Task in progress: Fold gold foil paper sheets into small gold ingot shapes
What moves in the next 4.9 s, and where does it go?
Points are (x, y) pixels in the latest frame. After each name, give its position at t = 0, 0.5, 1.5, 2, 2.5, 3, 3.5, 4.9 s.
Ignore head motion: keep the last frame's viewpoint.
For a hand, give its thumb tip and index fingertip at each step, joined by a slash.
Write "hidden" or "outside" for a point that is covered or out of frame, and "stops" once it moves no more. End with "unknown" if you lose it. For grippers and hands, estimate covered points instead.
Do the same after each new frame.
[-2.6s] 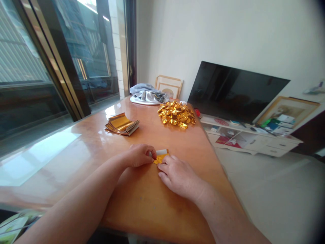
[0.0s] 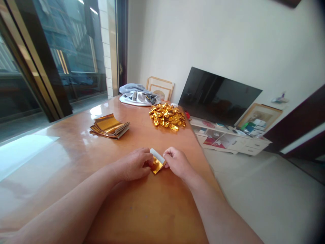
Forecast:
left hand: (147, 168)/(152, 170) (151, 171)/(154, 171) (148, 172)/(153, 169) (153, 170)/(153, 170) (152, 170)/(154, 170) (153, 168)/(155, 171) (154, 169)/(156, 170) (155, 162)/(152, 164)
right hand: (165, 156)/(165, 158) (164, 160)/(164, 158) (159, 172)/(157, 170) (166, 170)/(161, 172) (166, 171)/(160, 172) (166, 171)/(161, 173) (162, 167)/(164, 168) (163, 168)/(164, 171)

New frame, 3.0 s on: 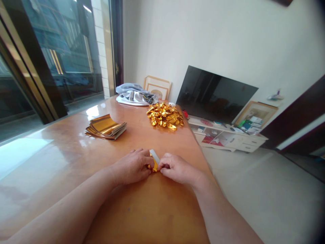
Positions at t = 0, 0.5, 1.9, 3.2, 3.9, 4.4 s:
left hand: (151, 169)/(154, 172) (152, 170)/(154, 171) (153, 163)/(150, 165) (153, 164)/(153, 165) (151, 162)/(154, 165) (148, 164)/(156, 168)
right hand: (165, 171)/(159, 173) (160, 167)/(162, 168) (162, 168)/(163, 171) (161, 167)/(160, 166) stops

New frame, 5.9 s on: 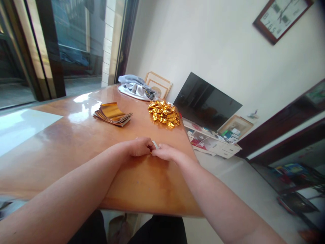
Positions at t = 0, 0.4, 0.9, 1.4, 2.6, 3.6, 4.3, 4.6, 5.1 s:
right hand: (154, 155)/(154, 155) (153, 156)/(154, 155) (159, 159)/(162, 158) (161, 159)/(159, 156) (161, 152)/(160, 154) (159, 153)/(158, 155) (158, 155)/(156, 156) (158, 156)/(157, 156) (157, 154)/(158, 152)

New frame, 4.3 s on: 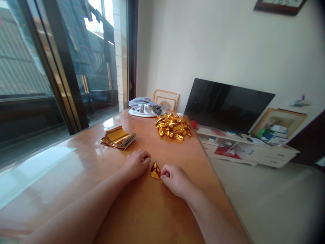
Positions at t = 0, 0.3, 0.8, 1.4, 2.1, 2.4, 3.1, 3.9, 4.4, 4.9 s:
gold foil paper sheet: (156, 172) (156, 173) (156, 168) (158, 163) (162, 158) (151, 164) (115, 218) hidden hidden hidden
left hand: (150, 159)/(150, 162) (156, 163)/(153, 163) (157, 162)/(156, 156) (154, 152)/(153, 150) (157, 144)/(157, 152) (162, 163)/(157, 167) (123, 224)/(129, 219) unknown
right hand: (164, 178)/(163, 179) (165, 178)/(163, 179) (164, 176)/(165, 174) (163, 167)/(164, 171) (166, 162)/(166, 166) (157, 168)/(158, 172) (131, 224)/(137, 221) unknown

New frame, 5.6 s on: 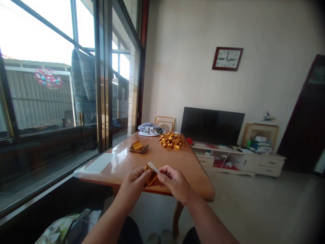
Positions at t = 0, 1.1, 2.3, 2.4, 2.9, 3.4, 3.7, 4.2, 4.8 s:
gold foil paper sheet: (152, 174) (158, 173) (156, 171) (156, 170) (158, 170) (156, 171) (157, 171) (156, 173) (157, 169)
left hand: (153, 171)/(153, 180) (154, 170)/(154, 175) (158, 175)/(156, 171) (159, 176)/(159, 169) (160, 176)/(163, 169) (158, 175)/(161, 173) (157, 175)/(159, 178) (156, 173)/(159, 178) (157, 173)/(162, 170)
right hand: (160, 176)/(158, 176) (165, 171)/(163, 171) (162, 174)/(161, 175) (161, 174)/(160, 174) (161, 173)/(160, 176) (161, 174)/(161, 173) (162, 174)/(161, 175) (161, 175)/(160, 173) (160, 174)/(163, 175)

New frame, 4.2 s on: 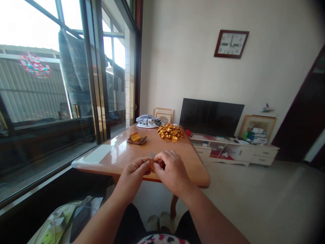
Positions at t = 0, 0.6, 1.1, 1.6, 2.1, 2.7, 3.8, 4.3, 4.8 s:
left hand: (152, 163)/(155, 167) (153, 163)/(158, 160) (153, 163)/(158, 157) (154, 163)/(159, 159) (153, 163)/(158, 159) (152, 163)/(157, 161) (151, 163)/(155, 166) (148, 161)/(153, 166) (148, 160)/(150, 166)

